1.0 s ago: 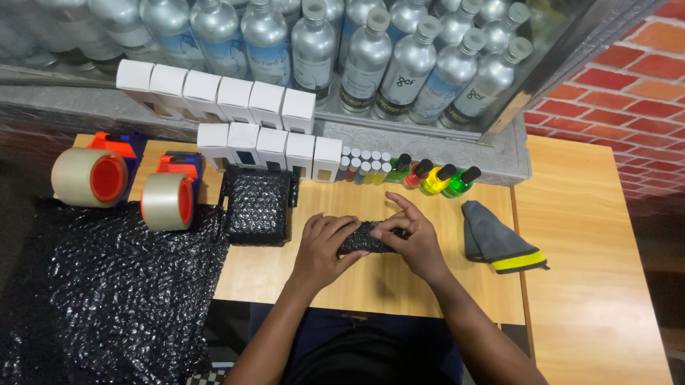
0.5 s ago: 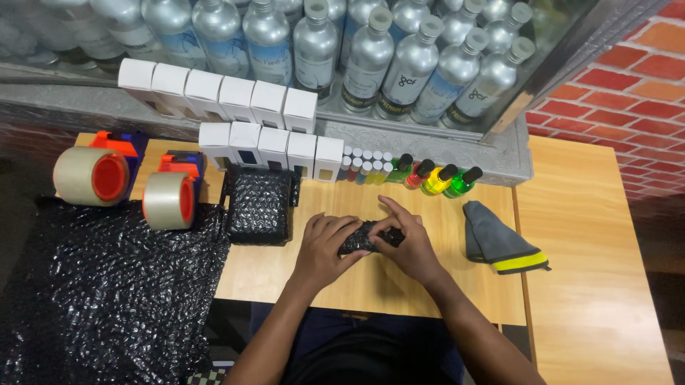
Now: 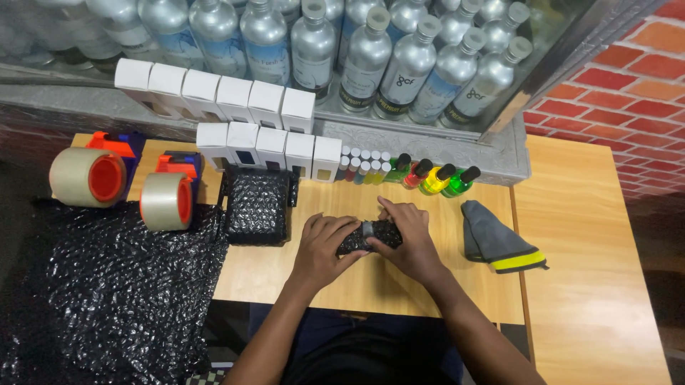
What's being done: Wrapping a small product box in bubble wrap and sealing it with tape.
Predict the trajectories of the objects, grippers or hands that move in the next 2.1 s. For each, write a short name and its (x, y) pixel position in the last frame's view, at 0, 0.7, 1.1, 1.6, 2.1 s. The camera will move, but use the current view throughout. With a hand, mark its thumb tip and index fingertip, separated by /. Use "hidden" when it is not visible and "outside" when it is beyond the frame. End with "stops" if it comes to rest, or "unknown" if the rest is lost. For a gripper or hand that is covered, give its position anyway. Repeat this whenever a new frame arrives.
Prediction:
right hand: (369, 240)/(378, 197) (369, 225)/(366, 218) (368, 241)/(364, 224) (366, 250)/(363, 222) (364, 254)/(361, 219)

